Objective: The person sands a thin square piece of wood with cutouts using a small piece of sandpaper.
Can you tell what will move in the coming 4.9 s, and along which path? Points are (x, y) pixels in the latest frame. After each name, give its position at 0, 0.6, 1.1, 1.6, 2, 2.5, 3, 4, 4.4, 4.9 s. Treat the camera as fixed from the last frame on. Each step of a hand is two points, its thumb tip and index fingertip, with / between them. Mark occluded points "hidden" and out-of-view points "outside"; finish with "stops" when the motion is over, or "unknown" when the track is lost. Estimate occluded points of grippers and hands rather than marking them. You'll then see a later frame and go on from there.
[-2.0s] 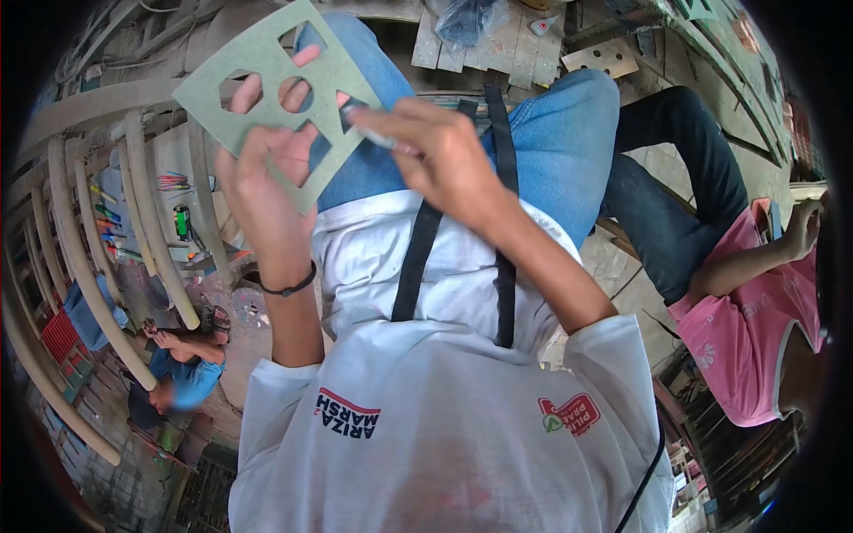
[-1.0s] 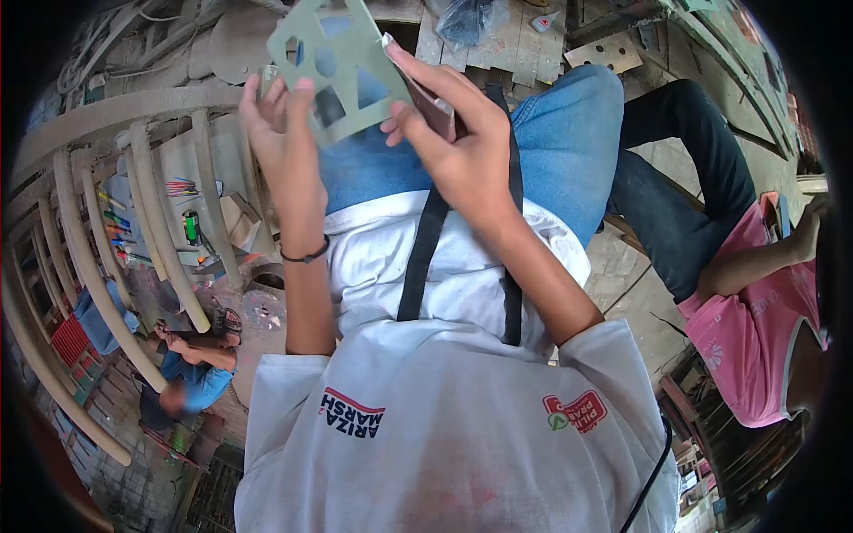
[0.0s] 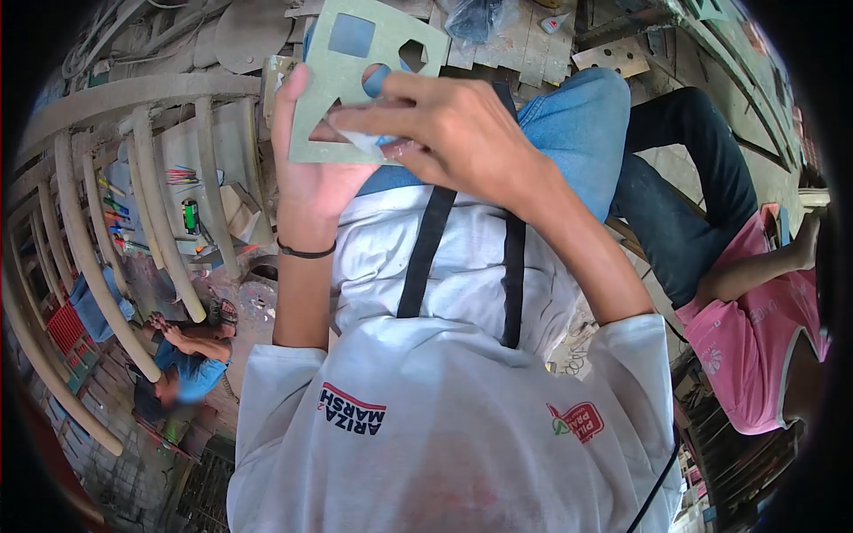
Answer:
pale green square wooden panel with shape cutouts: (369, 80) (395, 105) (390, 82) (339, 66) (326, 67) (294, 74) (305, 76) (271, 95) (325, 92) (346, 78)
small folded reddish-brown sandpaper: (373, 140) (398, 172) (403, 168) (405, 169) (409, 180) (401, 168) (398, 157) (453, 132) (388, 137) (404, 134)
left hand: (275, 78)/(354, 50) (313, 74)/(400, 72) (315, 57)/(406, 48) (290, 79)/(341, 30) (305, 101)/(306, 29) (307, 135)/(272, 31) (328, 157)/(285, 38) (233, 137)/(261, 68) (263, 151)/(322, 44) (360, 136)/(337, 34)
right hand: (396, 145)/(348, 128) (417, 168)/(368, 146) (439, 167)/(369, 145) (408, 183)/(361, 148) (409, 176)/(363, 144) (383, 184)/(378, 203) (377, 176)/(372, 196) (438, 148)/(408, 127) (376, 154)/(369, 154) (400, 147)/(384, 143)

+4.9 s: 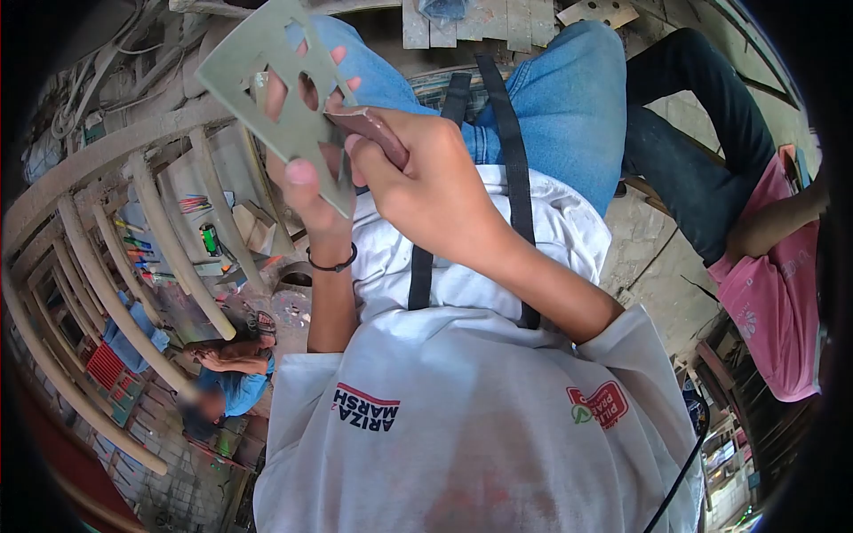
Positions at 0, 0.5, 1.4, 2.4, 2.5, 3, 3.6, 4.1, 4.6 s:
pale green square wooden panel with shape cutouts: (293, 93) (303, 92) (277, 86) (262, 77) (265, 78) (243, 84) (249, 77) (257, 82) (285, 93)
small folded reddish-brown sandpaper: (371, 132) (383, 126) (365, 139) (358, 130) (360, 108) (335, 121) (363, 114) (371, 117) (394, 140)
left hand: (304, 152)/(284, 49) (312, 142)/(280, 41) (268, 144)/(264, 46) (264, 142)/(251, 33) (259, 150)/(258, 34) (184, 166)/(224, 49) (162, 133)/(237, 32) (164, 129)/(247, 37) (192, 123)/(291, 53)
right hand: (367, 146)/(353, 145) (382, 148)/(362, 141) (371, 157)/(346, 117) (365, 134)/(347, 125) (361, 131)/(340, 123) (349, 136)/(325, 110) (380, 132)/(345, 105) (397, 131)/(354, 109) (410, 140)/(358, 127)

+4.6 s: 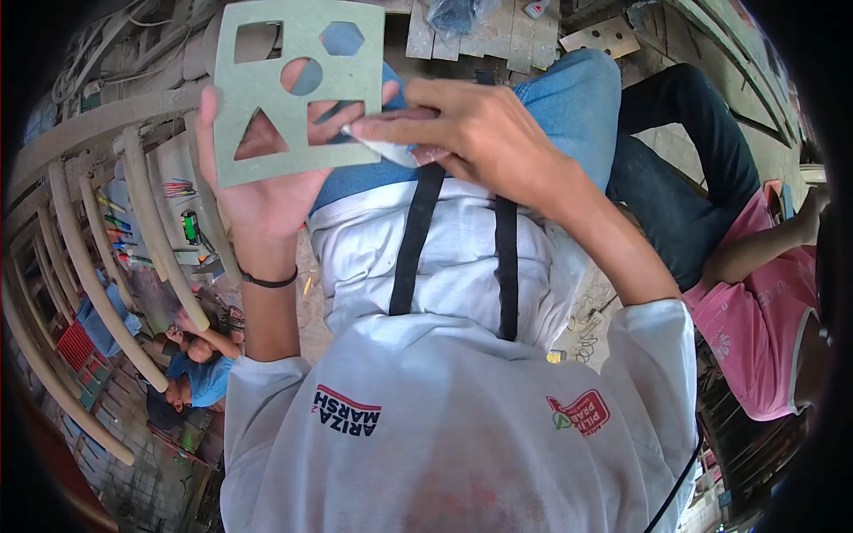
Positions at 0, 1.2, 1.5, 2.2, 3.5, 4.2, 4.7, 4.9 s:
pale green square wooden panel with shape cutouts: (299, 83) (327, 109) (323, 107) (306, 91) (288, 72) (295, 78) (304, 104) (308, 116)
small folded reddish-brown sandpaper: (397, 143) (380, 155) (386, 160) (406, 144) (504, 86) (402, 115) (423, 123) (423, 139)
left hand: (201, 98)/(311, 44) (217, 92)/(321, 63) (226, 87)/(326, 61) (209, 89)/(317, 58) (203, 104)/(225, 28) (228, 93)/(241, 37) (229, 92)/(271, 47) (232, 99)/(276, 56)
right hand: (412, 145)/(364, 126) (401, 154)/(349, 155) (406, 166)/(362, 163) (428, 158)/(380, 136) (467, 88)/(464, 32) (426, 132)/(376, 88) (440, 133)/(391, 112) (439, 149)/(395, 129)

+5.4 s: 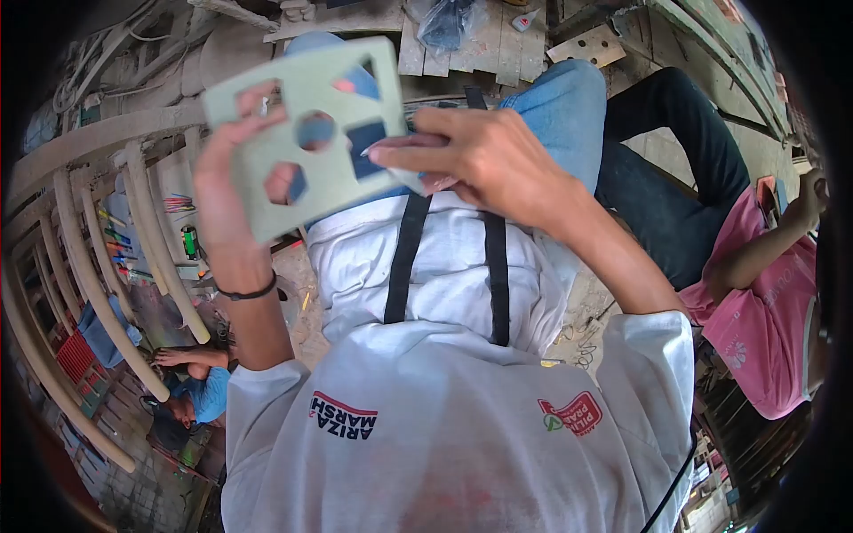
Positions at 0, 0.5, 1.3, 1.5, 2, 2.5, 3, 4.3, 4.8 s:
pale green square wooden panel with shape cutouts: (311, 133) (315, 151) (327, 129) (330, 125) (318, 122) (306, 117) (291, 108) (316, 124) (331, 137)
small folded reddish-brown sandpaper: (411, 163) (414, 119) (399, 100) (401, 95) (394, 93) (377, 129) (376, 133) (382, 110) (382, 155)
left hand: (253, 121)/(281, 89) (291, 186)/(288, 104) (330, 189)/(309, 108) (327, 180)/(301, 101) (320, 175)/(289, 100) (294, 157)/(294, 108) (261, 143)/(279, 99) (302, 161)/(285, 106) (278, 133)/(297, 95)
right hand: (430, 176)/(387, 154) (398, 128)/(398, 136) (369, 110)/(362, 127) (368, 107)/(361, 125) (368, 99)/(352, 124) (363, 137)/(352, 145) (362, 136)/(346, 104) (365, 109)/(367, 126) (404, 168)/(355, 144)

